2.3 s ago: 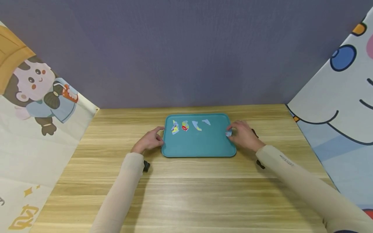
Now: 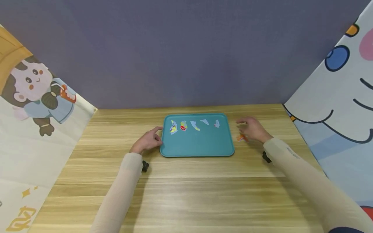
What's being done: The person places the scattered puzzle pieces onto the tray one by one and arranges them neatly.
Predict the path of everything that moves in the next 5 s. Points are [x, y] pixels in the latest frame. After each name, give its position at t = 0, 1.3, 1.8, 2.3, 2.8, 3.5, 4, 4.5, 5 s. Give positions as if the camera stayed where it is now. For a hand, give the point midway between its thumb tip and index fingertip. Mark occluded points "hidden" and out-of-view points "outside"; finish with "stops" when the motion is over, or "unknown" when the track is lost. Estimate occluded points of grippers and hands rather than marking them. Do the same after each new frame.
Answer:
orange puzzle piece: [240, 138] [241, 137] [240, 137] [236, 134] [222, 134] [199, 136] [189, 141] [181, 144] [179, 143]
right hand: [241, 126] [241, 139] [241, 138] [237, 134] [223, 135] [200, 137] [191, 143] [182, 145] [180, 145]

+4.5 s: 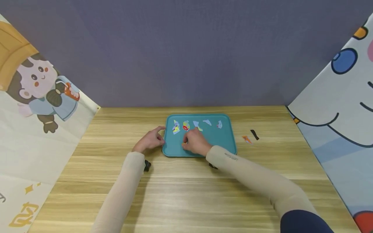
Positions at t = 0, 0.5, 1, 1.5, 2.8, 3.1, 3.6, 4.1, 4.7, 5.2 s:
orange puzzle piece with pale edge: [247, 139] [247, 139] [247, 139] [247, 139] [247, 139] [247, 139] [248, 138] [245, 140] [227, 141] [207, 143]
right hand: [185, 145] [182, 145] [183, 142] [200, 137] [247, 140] [250, 142] [252, 141] [248, 142] [229, 144] [208, 146]

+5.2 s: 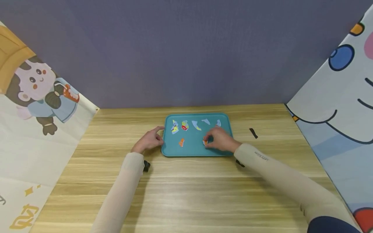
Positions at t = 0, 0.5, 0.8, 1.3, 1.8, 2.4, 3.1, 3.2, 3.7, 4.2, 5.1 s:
orange puzzle piece with pale edge: [205, 142] [195, 142] stops
black strip puzzle piece: [254, 133] [254, 133] [254, 133] [254, 133] [254, 133] [254, 133] [254, 133] [254, 133] [252, 133] [249, 131] [220, 136]
right hand: [206, 145] [196, 145] [194, 145] [197, 138] [221, 125] [250, 126] [256, 134] [256, 134] [254, 134] [250, 132] [220, 139]

